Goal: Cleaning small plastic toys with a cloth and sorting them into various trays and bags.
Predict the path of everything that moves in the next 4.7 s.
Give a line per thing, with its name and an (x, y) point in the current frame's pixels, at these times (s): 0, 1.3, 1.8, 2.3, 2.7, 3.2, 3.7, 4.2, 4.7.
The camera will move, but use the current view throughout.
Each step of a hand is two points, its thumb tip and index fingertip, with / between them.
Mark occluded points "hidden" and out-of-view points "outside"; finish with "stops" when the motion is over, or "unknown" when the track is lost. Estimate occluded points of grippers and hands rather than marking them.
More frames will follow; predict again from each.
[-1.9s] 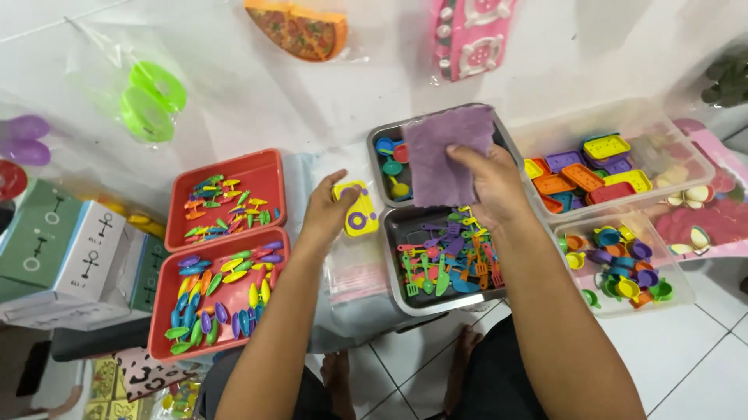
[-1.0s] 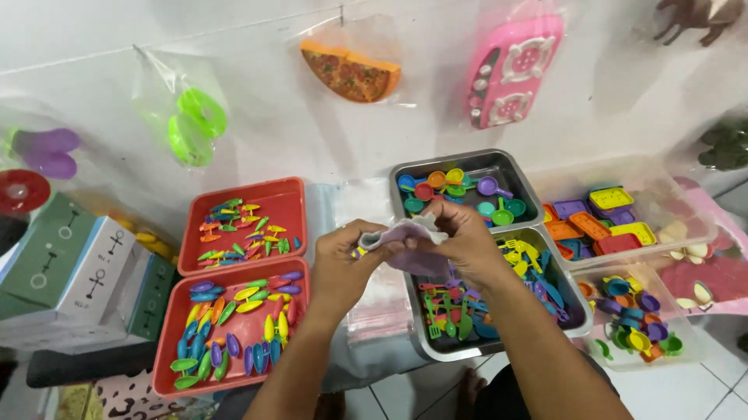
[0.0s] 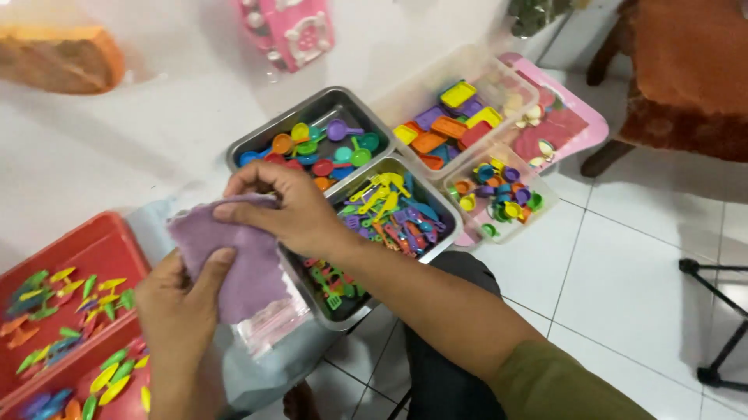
purple cloth: (231, 257) hidden hidden (121, 252) (186, 216) (157, 224) (152, 239) (162, 224) (171, 223)
orange toy pot: (462, 188) (462, 188) (462, 188) (470, 175) (421, 138) (110, 241) (97, 236) (147, 222) (137, 221)
right hand: (224, 218)/(227, 203) (513, 216)/(507, 221) (463, 193)/(460, 184) (465, 191)/(474, 189) (434, 153)/(432, 131) (189, 237)/(163, 199) (167, 237)/(151, 197) (203, 221)/(190, 188) (200, 217)/(180, 180)

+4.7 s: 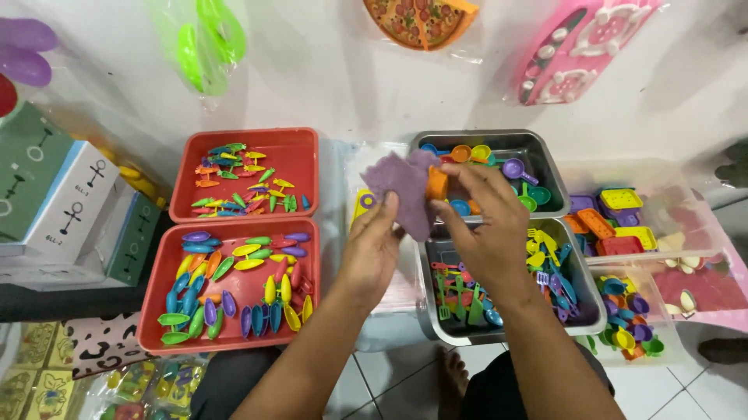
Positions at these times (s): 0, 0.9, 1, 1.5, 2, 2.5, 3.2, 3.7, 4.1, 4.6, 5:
purple cloth: (401, 187) (407, 191) (404, 195) (435, 185) (413, 208) (416, 203) (425, 221) (436, 235) (419, 233) (441, 224) (438, 211)
orange toy pot: (436, 183) (423, 190) (421, 194) (441, 209) (425, 208) (424, 212) hidden hidden (415, 253) (443, 219) (438, 204)
left hand: (386, 196)/(413, 197) (398, 196)/(413, 219) (398, 193)/(413, 218) (426, 214)/(445, 214) (412, 208)/(422, 197) (425, 208)/(425, 192) (424, 209)/(434, 202) (427, 219)/(447, 221) (416, 220)/(435, 232) (434, 229)/(445, 207) (435, 219)/(440, 198)
right hand: (434, 197)/(444, 162) (424, 203)/(431, 172) (420, 206)/(428, 174) (430, 209)/(456, 170) (420, 221)/(433, 181) (429, 225)/(434, 187) (425, 237)/(432, 185) (447, 216)/(447, 201) (431, 229)/(436, 224) (450, 207)/(460, 204) (458, 197)/(467, 198)

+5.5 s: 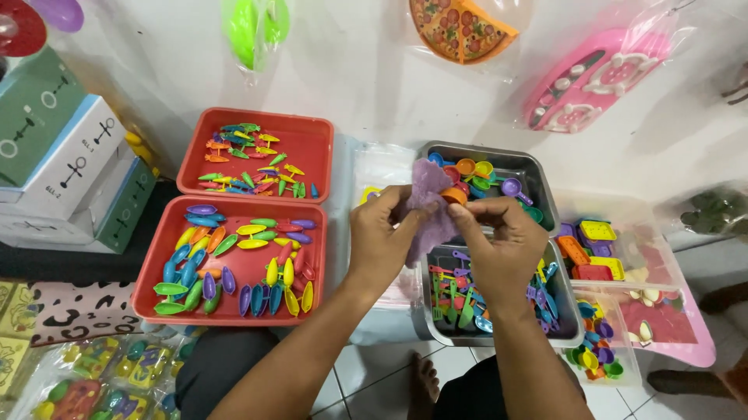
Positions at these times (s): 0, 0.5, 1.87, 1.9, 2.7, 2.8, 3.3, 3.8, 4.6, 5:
purple cloth: (429, 208) (429, 203) (434, 204) (433, 205) (434, 206) (432, 209) (433, 218) (426, 227) (370, 186) (366, 184)
orange toy pot: (453, 197) (452, 186) (449, 203) (448, 203) (456, 207) (458, 205) (448, 204) (427, 222) (402, 244) (399, 241)
left hand: (432, 208)/(425, 195) (434, 207)/(434, 194) (431, 217)/(441, 214) (430, 216)/(440, 216) (439, 217)/(432, 231) (439, 216)/(426, 228) (427, 202)/(420, 236) (422, 200)/(415, 233) (352, 175)/(365, 168) (327, 171)/(360, 149)
right hand: (454, 207)/(469, 208) (456, 209)/(464, 208) (448, 220)/(455, 205) (449, 218)/(454, 207) (458, 219)/(467, 208) (456, 216)/(466, 206) (448, 222)/(458, 211) (429, 221)/(431, 214) (412, 237)/(411, 232) (413, 241)/(413, 219)

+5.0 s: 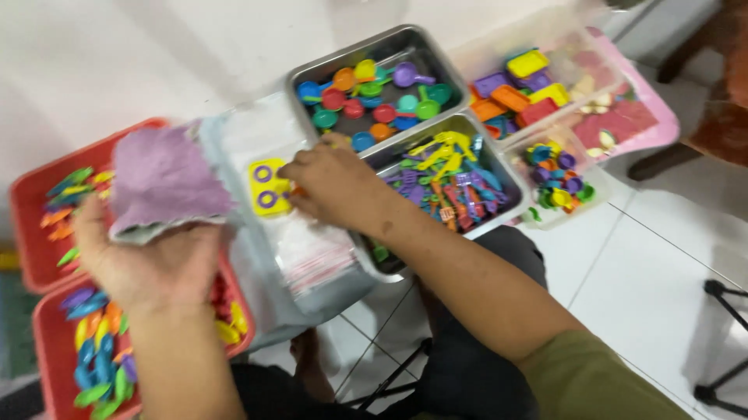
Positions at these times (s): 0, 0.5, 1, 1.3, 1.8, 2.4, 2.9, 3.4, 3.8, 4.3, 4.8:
purple cloth: (167, 183) (144, 178) (152, 173) (136, 169) (165, 176) (280, 188) (262, 183) (253, 177) (247, 156) (249, 161) (315, 195)
teal toy pan: (408, 104) (408, 104) (408, 104) (408, 104) (386, 84) (287, 169) (268, 153) (248, 136) (247, 142) (237, 152) (233, 158)
left hand: (82, 204)/(135, 145) (103, 186)/(108, 162) (102, 177)/(122, 151) (97, 168)/(113, 155) (127, 173)/(144, 163) (291, 181)/(287, 183) (272, 168)/(272, 181) (228, 162)/(251, 166) (211, 173)/(244, 152) (255, 168)/(260, 163) (293, 207)/(301, 206)
right hand: (297, 199)/(286, 176) (396, 83)/(392, 57) (397, 90)/(392, 84) (407, 102)/(388, 88) (391, 99)/(388, 80) (301, 175)/(279, 152) (292, 166)/(291, 142) (291, 164)/(284, 133) (288, 158)/(283, 143) (279, 173)/(268, 177) (338, 189)/(328, 203)

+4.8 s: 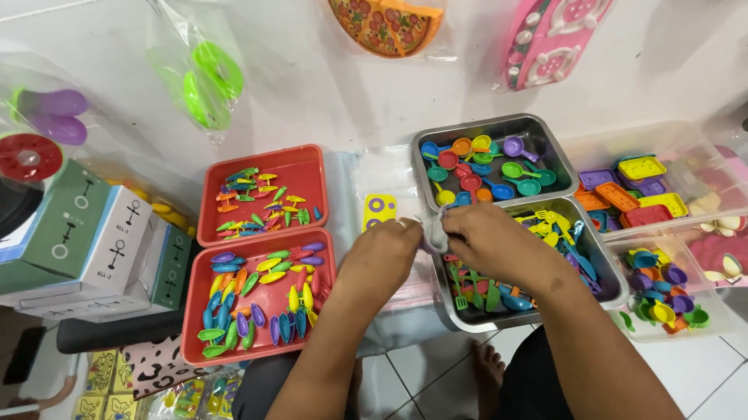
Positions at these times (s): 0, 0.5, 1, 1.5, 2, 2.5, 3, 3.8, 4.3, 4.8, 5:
purple cloth: (430, 231) (383, 190) (390, 188) (414, 231) (408, 224) (378, 198) (380, 193) (319, 162) (326, 181) (320, 182) (337, 185)
teal toy pan: (393, 189) (393, 194) (385, 185) (380, 190) (375, 195) (369, 200) (371, 187) (412, 198) (355, 213) stops
left hand: (410, 236)/(415, 237) (382, 199)/(384, 219) (386, 196)/(394, 208) (394, 223)/(409, 235) (387, 217)/(401, 215) (370, 200)/(385, 218) (384, 192)/(390, 212) (301, 171)/(322, 164) (305, 176)/(313, 162) (303, 172)/(312, 165) (318, 173)/(324, 175)
right hand: (452, 230)/(439, 240) (414, 214)/(402, 208) (407, 216)/(392, 207) (434, 231)/(429, 240) (426, 224)/(424, 240) (402, 218)/(387, 218) (414, 206)/(411, 200) (444, 186)/(438, 174) (396, 193)/(393, 181) (496, 223)/(497, 212) (483, 232)/(486, 225)

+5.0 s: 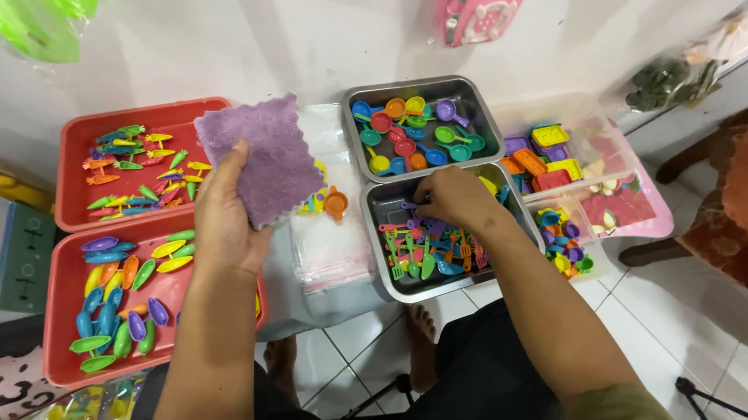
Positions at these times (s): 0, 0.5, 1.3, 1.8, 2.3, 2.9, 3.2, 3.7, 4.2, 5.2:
purple cloth: (263, 157) (303, 162) (345, 184) (349, 176) (356, 213) (364, 203) (358, 204) (342, 180) (355, 194) (347, 183)
purple toy utensil set: (421, 215) (401, 176) (375, 197) (377, 198) (382, 183) (377, 170) (369, 171) (390, 171) (366, 158) (372, 139)
left hand: (238, 143)/(247, 146) (290, 154)/(290, 158) (366, 202)/(360, 200) (349, 176)/(357, 209) (363, 201)/(364, 188) (360, 186)/(353, 204) (359, 189)/(351, 200) (322, 164)/(335, 166) (346, 176)/(345, 184) (344, 167)/(338, 155)
right hand: (418, 212)/(421, 204) (414, 169)/(415, 159) (373, 189)/(371, 169) (384, 166)/(385, 155) (381, 174)/(381, 163) (383, 175)/(376, 165) (369, 180)/(358, 173) (391, 166)/(389, 161) (383, 157)/(386, 154) (371, 167)/(374, 156)

